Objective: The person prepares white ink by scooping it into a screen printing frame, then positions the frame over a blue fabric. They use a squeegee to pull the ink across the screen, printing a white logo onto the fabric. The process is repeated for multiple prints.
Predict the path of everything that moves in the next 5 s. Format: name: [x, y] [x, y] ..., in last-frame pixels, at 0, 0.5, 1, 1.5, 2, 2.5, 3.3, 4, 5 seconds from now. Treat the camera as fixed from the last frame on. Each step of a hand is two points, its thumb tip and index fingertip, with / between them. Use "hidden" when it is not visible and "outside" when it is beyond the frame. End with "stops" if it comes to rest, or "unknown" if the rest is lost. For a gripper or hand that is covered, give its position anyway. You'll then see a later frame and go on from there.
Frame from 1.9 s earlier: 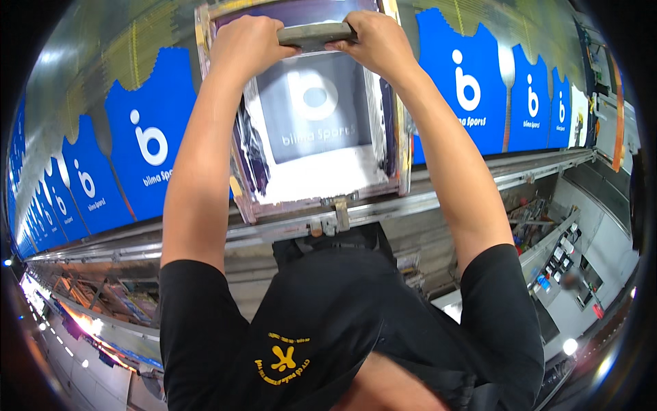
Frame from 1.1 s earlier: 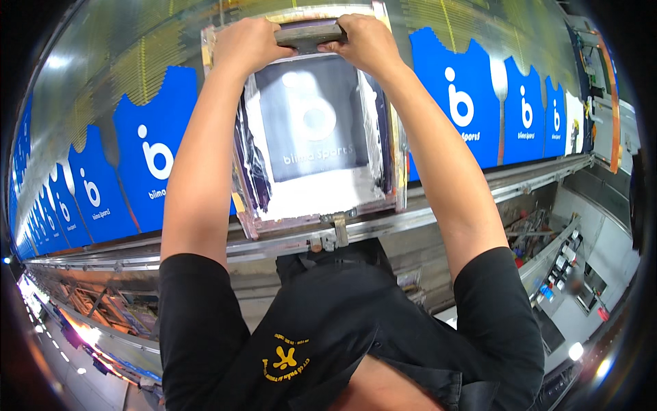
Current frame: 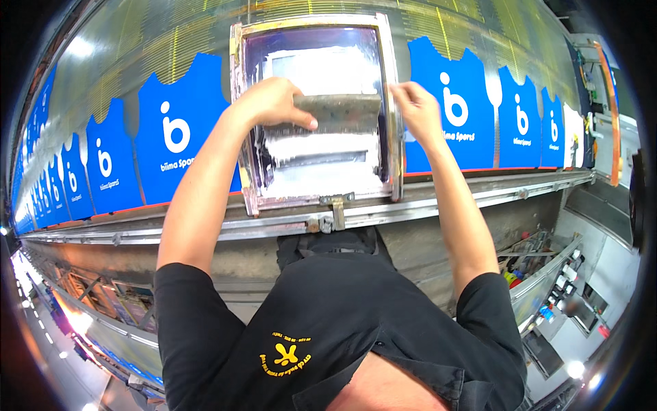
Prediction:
ink-stained squeegee: [323, 111] [322, 54] [317, 182] [190, 195] [172, 88] [169, 73] [183, 216] [185, 175] [190, 175]
screen printing frame: [317, 113] [321, 111] [304, 112] [183, 126] [192, 137] [176, 135] stops
left hand: [311, 129]/[299, 108] [309, 69]/[299, 59] [288, 199]/[298, 177] [171, 210]/[172, 194] [157, 103]/[155, 96] [163, 88]/[155, 83] [171, 226]/[169, 210] [175, 177]/[169, 166] [185, 189]/[174, 181]
right hand: [386, 90]/[390, 94] [407, 88]/[407, 91] [408, 70]/[408, 72] [251, 101]/[259, 101] [252, 108]/[261, 106] [184, 78]/[190, 66] [204, 219]/[199, 209] [205, 170]/[200, 160] [202, 185]/[212, 172]

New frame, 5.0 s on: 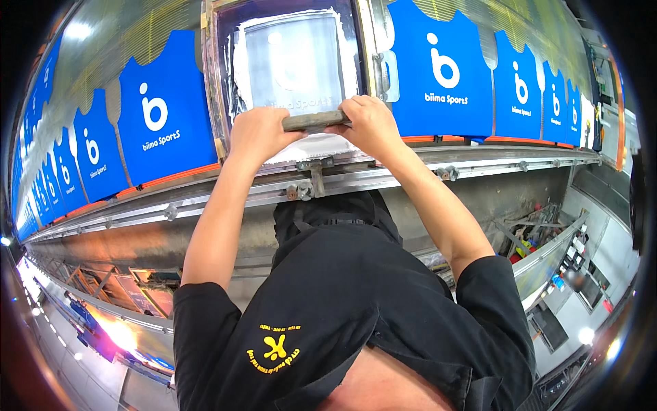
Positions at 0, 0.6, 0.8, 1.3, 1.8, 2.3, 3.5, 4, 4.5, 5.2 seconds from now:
ink-stained squeegee: [312, 120] [301, 39] [294, 13] [304, 142] [192, 161] [153, 117] [179, 186] [151, 58] [165, 155] [166, 156]
screen printing frame: [295, 70] [295, 70] [291, 73] [286, 74] [175, 100] [164, 112] [154, 116] stops
left hand: [303, 137]/[282, 128] [286, 56]/[277, 40] [279, 27]/[278, 15] [276, 160]/[285, 137] [181, 178]/[180, 160] [142, 131]/[139, 123] [170, 205]/[163, 185] [143, 80]/[138, 72] [158, 162]/[149, 156] [160, 161]/[151, 155]
right hand: [329, 132]/[347, 118] [401, 52]/[407, 55] [389, 59]/[392, 61] [392, 38]/[393, 40] [266, 58]/[273, 56] [230, 80]/[241, 77] [203, 194]/[191, 182] [161, 65]/[175, 52] [180, 154]/[182, 143] [175, 155]/[181, 145]

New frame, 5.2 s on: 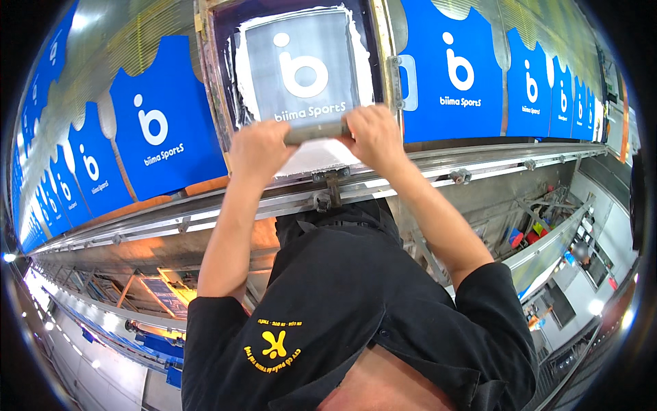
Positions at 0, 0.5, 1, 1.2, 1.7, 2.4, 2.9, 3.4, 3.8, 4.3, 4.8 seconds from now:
ink-stained squeegee: [315, 132] [324, 121] [300, 8] [296, 12] [313, 157] [181, 188] [167, 207] [163, 212] [164, 213] [166, 211] [162, 207]
screen printing frame: [302, 77] [302, 77] [302, 77] [302, 80] [283, 89] [169, 113] [159, 116] [155, 117] stops
left hand: [300, 137]/[282, 129] [312, 144]/[295, 128] [283, 25]/[272, 12] [282, 30]/[271, 20] [293, 183]/[295, 158] [167, 212]/[160, 190] [153, 217]/[154, 196] [153, 215]/[152, 198] [154, 214]/[153, 198] [155, 215]/[154, 197] [156, 209]/[152, 196]
right hand: [332, 131]/[350, 120] [339, 128]/[357, 113] [398, 55]/[400, 58] [403, 49]/[404, 53] [405, 27]/[406, 28] [212, 94]/[225, 83] [193, 112]/[214, 88] [192, 116]/[215, 88] stops

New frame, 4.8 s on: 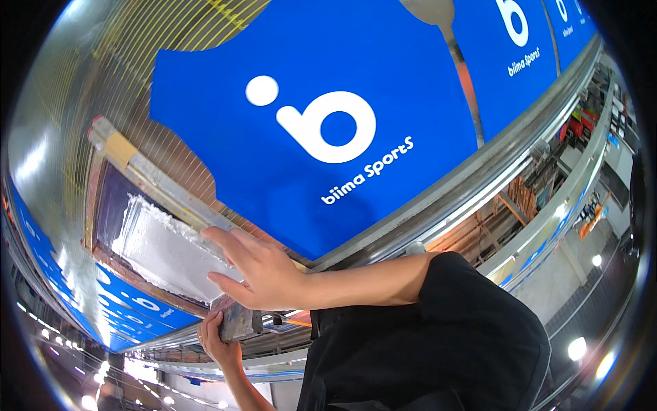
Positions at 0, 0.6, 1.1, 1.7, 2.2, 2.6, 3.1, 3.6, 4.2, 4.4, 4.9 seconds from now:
ink-stained squeegee: [236, 319] [226, 324] [228, 324] [240, 319] [245, 312] [249, 300] [138, 258] [116, 220] [254, 295] [266, 312] [117, 225]
screen printing frame: [164, 234] [157, 241] [158, 241] [171, 241] [174, 234] [193, 231] [192, 235] [184, 268] stops
left hand: [233, 324]/[221, 316] [224, 323]/[215, 315] [224, 324]/[216, 316] [232, 327]/[220, 316] [235, 325]/[222, 315] [241, 327]/[227, 311] [145, 272]/[135, 267] [125, 233]/[115, 232] [251, 306]/[239, 301] [258, 317]/[248, 314] [134, 244]/[121, 238]
right hand: [214, 277]/[208, 229] [210, 279]/[202, 232] [211, 277]/[204, 231] [224, 276]/[212, 226] [224, 268]/[212, 221] [230, 240]/[228, 200] [233, 208]/[241, 170] [127, 222]/[114, 198] [284, 289]/[271, 296] [288, 305]/[276, 310] [131, 225]/[125, 202]

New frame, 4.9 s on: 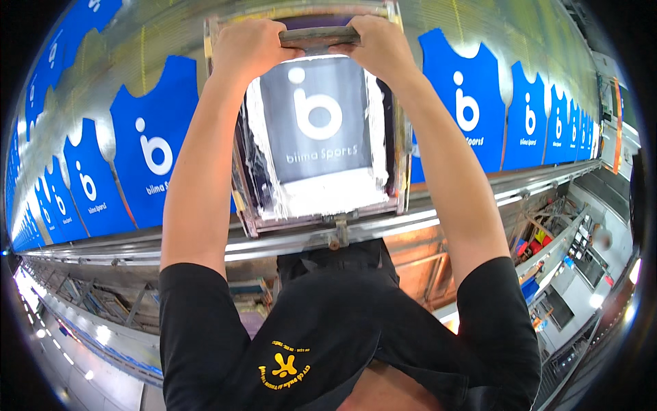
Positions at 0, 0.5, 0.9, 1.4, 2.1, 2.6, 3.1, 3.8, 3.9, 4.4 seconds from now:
ink-stained squeegee: [316, 37] [324, 130] [323, 80] [315, 167] [320, 40] [322, 127] [255, 203] [175, 219] [171, 225] [163, 234]
screen printing frame: [316, 118] [316, 118] [316, 118] [316, 118] [316, 118] [325, 121] [233, 130] [171, 137] [165, 138] [149, 141]
left hand: [304, 60]/[277, 49] [308, 145]/[284, 131] [310, 99]/[283, 91] [313, 188]/[282, 174] [304, 54]/[284, 38] [314, 147]/[307, 128] [250, 221]/[244, 202] [154, 237]/[157, 214] [149, 239]/[153, 218] [158, 237]/[152, 221]
right hand: [334, 48]/[354, 37] [344, 138]/[365, 124] [338, 94]/[360, 80] [331, 181]/[353, 164] [412, 97]/[413, 98] [424, 81]/[420, 83] [349, 75]/[350, 72] [208, 135]/[225, 121] [203, 142]/[221, 123] [198, 150]/[224, 118]

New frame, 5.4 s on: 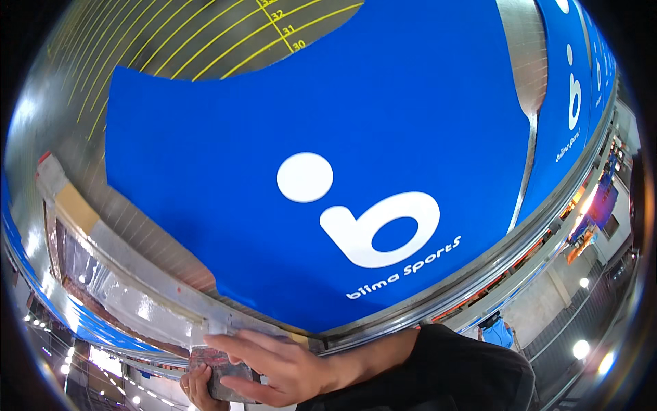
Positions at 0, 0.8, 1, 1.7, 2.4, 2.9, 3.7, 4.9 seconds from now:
ink-stained squeegee: [220, 370] [227, 367] [223, 362] [210, 340] [215, 368] [231, 330] [146, 332] [220, 339]
screen printing frame: [123, 288] [138, 280] [138, 271] [138, 267] [174, 315] [180, 308] [175, 304] [162, 316]
left hand: [218, 377]/[207, 371] [222, 371]/[209, 366] [220, 369]/[206, 362] [202, 357]/[195, 345] [190, 374]/[196, 371] [210, 327]/[234, 327] [152, 338]/[144, 335] [208, 344]/[200, 342]
right hand: [226, 377]/[212, 335] [228, 368]/[212, 322] [226, 365]/[210, 318] [197, 333]/[192, 288] [219, 289]/[218, 247] [227, 262]/[236, 236] [216, 278]/[229, 233] [257, 332]/[245, 340]

